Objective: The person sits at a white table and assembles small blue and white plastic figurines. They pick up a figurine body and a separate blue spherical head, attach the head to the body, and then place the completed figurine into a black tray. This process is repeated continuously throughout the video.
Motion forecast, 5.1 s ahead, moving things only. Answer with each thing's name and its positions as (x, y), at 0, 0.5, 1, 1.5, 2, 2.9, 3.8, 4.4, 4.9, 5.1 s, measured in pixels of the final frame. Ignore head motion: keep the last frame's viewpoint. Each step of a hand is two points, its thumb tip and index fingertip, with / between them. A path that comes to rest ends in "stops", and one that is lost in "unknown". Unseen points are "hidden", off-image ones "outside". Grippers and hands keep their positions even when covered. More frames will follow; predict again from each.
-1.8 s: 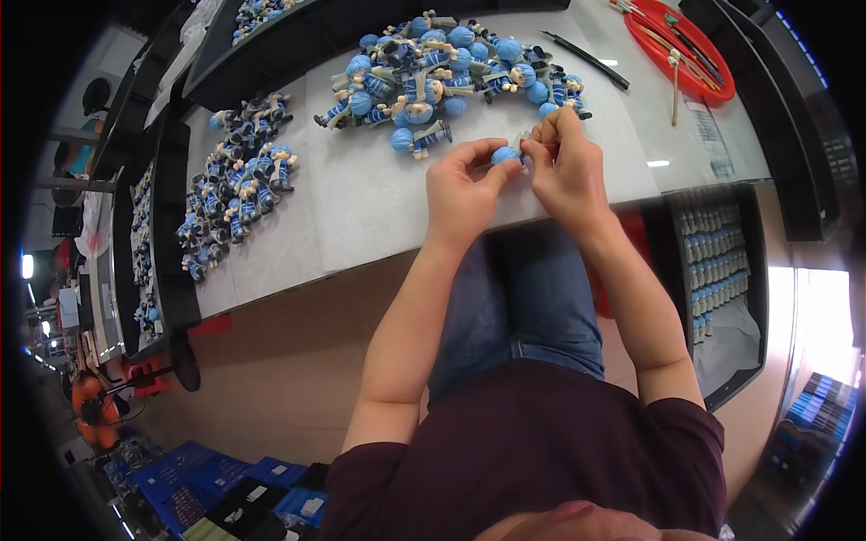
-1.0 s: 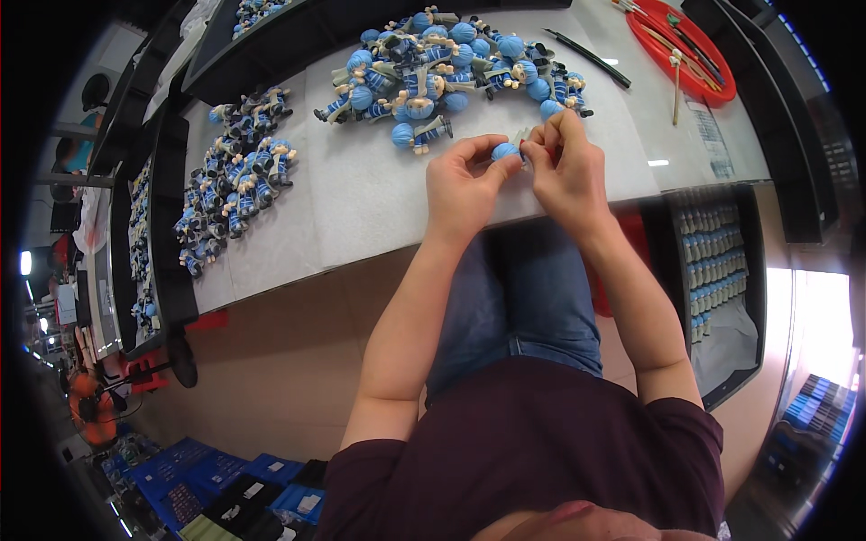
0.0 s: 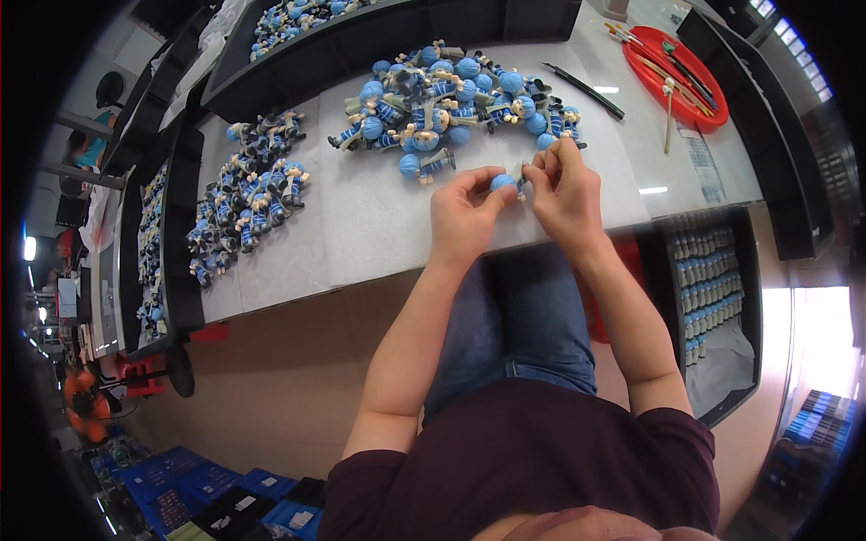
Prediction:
small red block: hidden hidden (578, 137) (592, 127) stops
left hand: (511, 191)/(503, 173) (511, 193)/(503, 174) (507, 190)/(503, 170) (499, 185)/(503, 161) (475, 166)/(488, 147) (478, 171)/(487, 158) (491, 176)/(494, 159) (485, 180)/(496, 154) (485, 181)/(496, 158) (484, 199)/(490, 180)
right hand: (531, 170)/(547, 170) (529, 170)/(543, 166) (581, 127)/(600, 135) (569, 169)/(575, 134) (524, 201)/(520, 195) (521, 214)/(524, 206) (533, 214)/(547, 187) (527, 214)/(541, 177) (519, 217)/(536, 180) (531, 215)/(535, 187)

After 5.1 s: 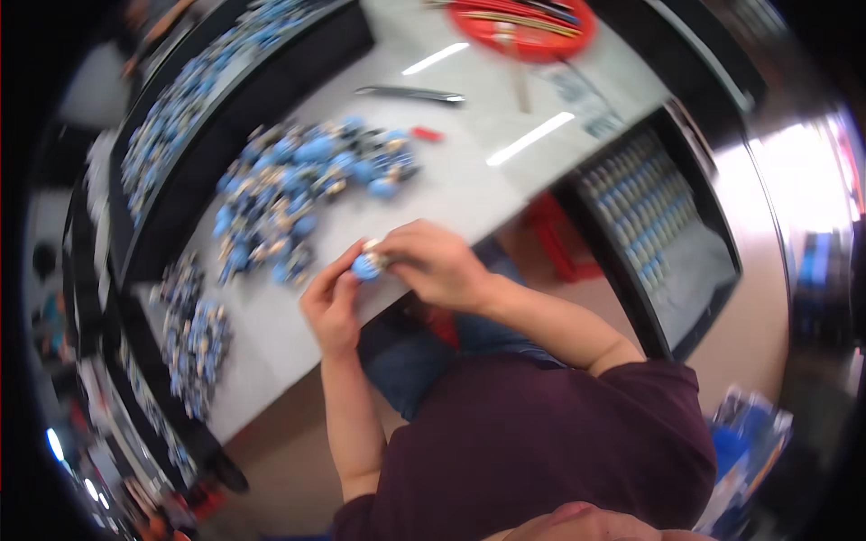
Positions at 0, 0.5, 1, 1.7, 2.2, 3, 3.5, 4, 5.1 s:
blue-haired figurine: (369, 261) (688, 243) (667, 261) hidden hidden hidden hidden hidden hidden
blue-haired figurine: (392, 180) (392, 180) (392, 180) (392, 180) (392, 180) (392, 180) (394, 178) (401, 189) (358, 247)
left hand: (353, 270)/(352, 248) (337, 268)/(337, 247) (335, 269)/(333, 249) (336, 270)/(333, 249) (335, 270)/(333, 251) (351, 270)/(348, 250) (370, 268)/(372, 249) (354, 259)/(360, 235) (366, 256)/(340, 221)
right hand: (397, 265)/(383, 246) (686, 250)/(694, 242) (667, 260)/(670, 255) (792, 368)/(773, 360) (781, 412)/(756, 401) (732, 430)/(724, 414) (421, 176)/(417, 156) (434, 203)/(429, 192) (394, 271)/(384, 248)

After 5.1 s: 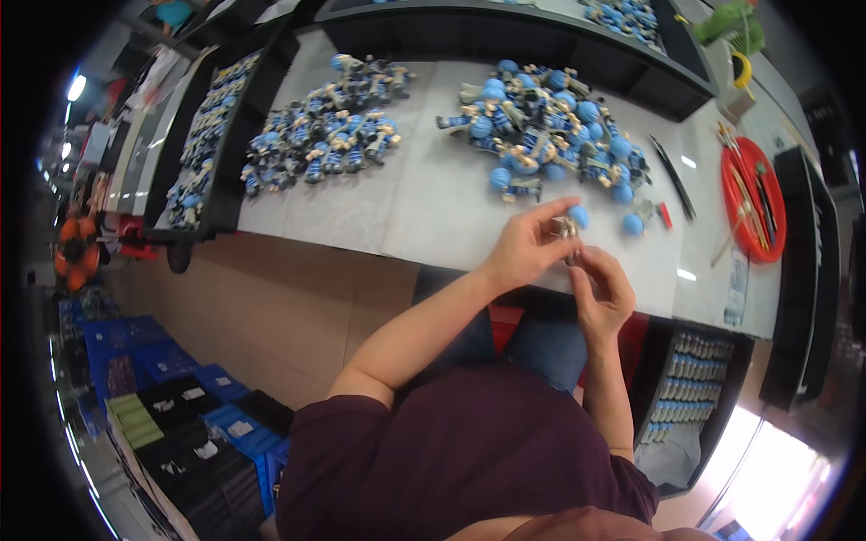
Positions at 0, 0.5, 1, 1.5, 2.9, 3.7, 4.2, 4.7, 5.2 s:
blue-haired figurine: (572, 230) (324, 114) (330, 119) hidden hidden hidden hidden hidden hidden
blue-haired figurine: (640, 216) (640, 216) (640, 216) (582, 260) (578, 250) (579, 249) (581, 248) (583, 248) (383, 108)
left hand: (574, 243)/(578, 201) (330, 112)/(314, 96) (351, 108)/(336, 92) (581, 244)/(596, 231) (573, 232)/(588, 218) (568, 236)/(582, 213) (572, 236)/(584, 218) (574, 243)/(586, 215) (386, 118)/(374, 100)
right hand: (572, 270)/(586, 251) (614, 264)/(621, 249) (642, 251)/(658, 223) (604, 244)/(609, 231) (595, 277)/(600, 261) (583, 279)/(609, 258) (598, 276)/(606, 258) (599, 274)/(602, 259) (616, 267)/(618, 252)

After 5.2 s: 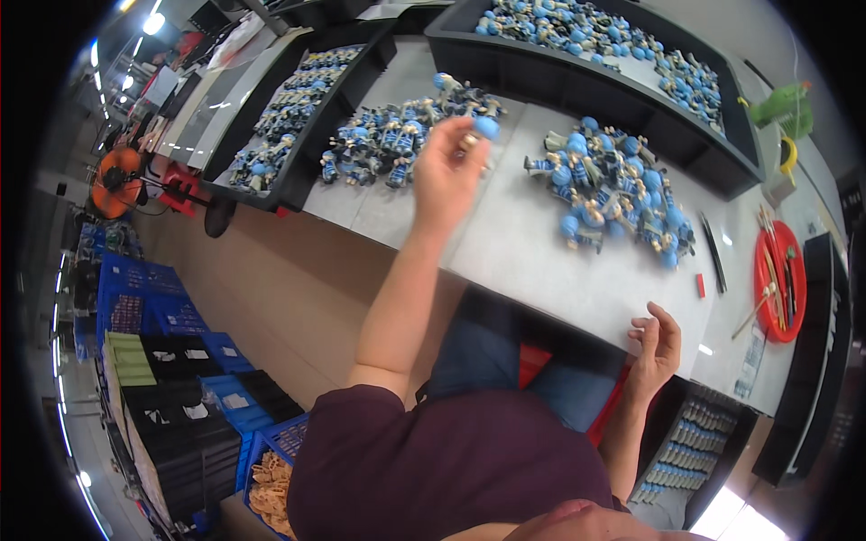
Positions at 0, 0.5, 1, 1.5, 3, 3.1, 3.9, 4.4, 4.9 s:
blue-haired figurine: (478, 135) (360, 122) hidden hidden hidden hidden hidden hidden hidden
blue-haired figurine: hidden hidden hidden (604, 249) (595, 270) (594, 270) (591, 270) (587, 266) (591, 273)
left hand: (483, 146)/(474, 126) (369, 118)/(356, 111) (422, 121)/(413, 106) (586, 241)/(597, 223) (585, 256)/(600, 240) (586, 262)/(601, 240) (586, 264)/(600, 240) (581, 252)/(598, 239) (584, 263)/(598, 247)
right hand: (652, 322)/(656, 309) (656, 304)/(664, 292) (621, 216)/(604, 188) (598, 276)/(625, 265) (595, 293)/(606, 277) (595, 293)/(605, 278) (590, 296)/(618, 272) (586, 297)/(612, 272) (598, 297)/(618, 274)

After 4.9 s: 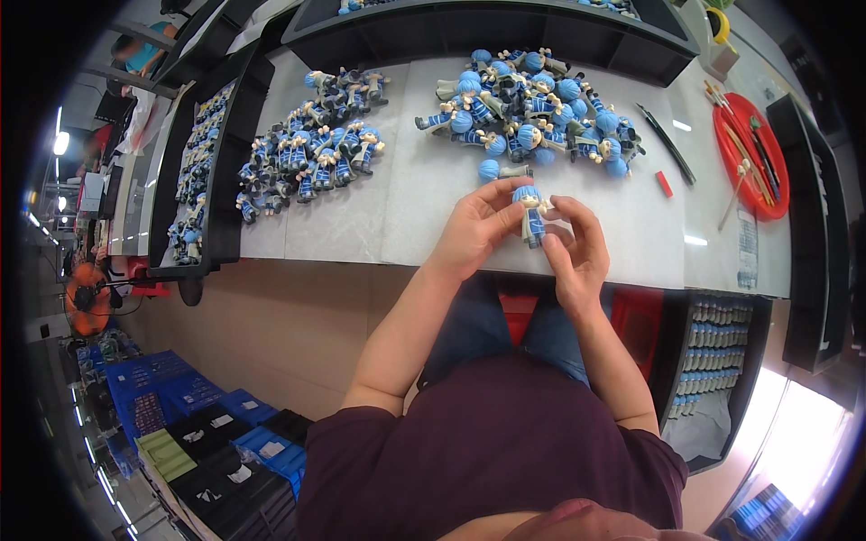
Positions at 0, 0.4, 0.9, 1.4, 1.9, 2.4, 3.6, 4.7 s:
blue-haired figurine: (530, 214) (535, 220) (535, 224) (536, 223) (535, 218) (534, 216) (485, 176) hidden
left hand: (518, 205)/(530, 182) (526, 214)/(538, 189) (528, 225)/(537, 192) (528, 221)/(537, 189) (527, 217)/(533, 182) (524, 210)/(533, 181) (484, 193)/(468, 143) (416, 158)/(416, 137)
right hand: (546, 236)/(561, 205) (546, 231)/(555, 204) (543, 233)/(550, 214) (545, 232)/(553, 208) (544, 236)/(554, 211) (542, 237)/(554, 210) (548, 240)/(556, 212) (522, 198)/(520, 174)

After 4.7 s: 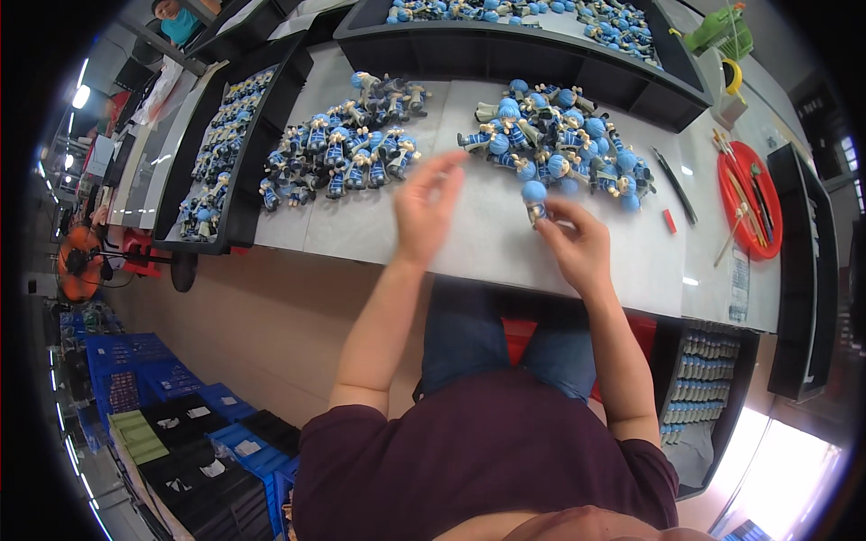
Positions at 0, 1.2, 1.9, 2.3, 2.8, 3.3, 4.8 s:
blue-haired figurine: (537, 204) (541, 222) (543, 217) (539, 221) (641, 258) (697, 437) hidden
left hand: (455, 171)/(457, 151) (527, 215)/(533, 195) (519, 212)/(530, 186) (520, 217)/(525, 191) (504, 218)/(512, 187) (490, 209)/(501, 189) (534, 335)/(549, 331)
right hand: (545, 221)/(545, 199) (544, 242)/(544, 221) (543, 243)/(564, 209) (542, 247)/(562, 211) (630, 273)/(647, 262) (691, 439)/(694, 441) (589, 186)/(582, 156)

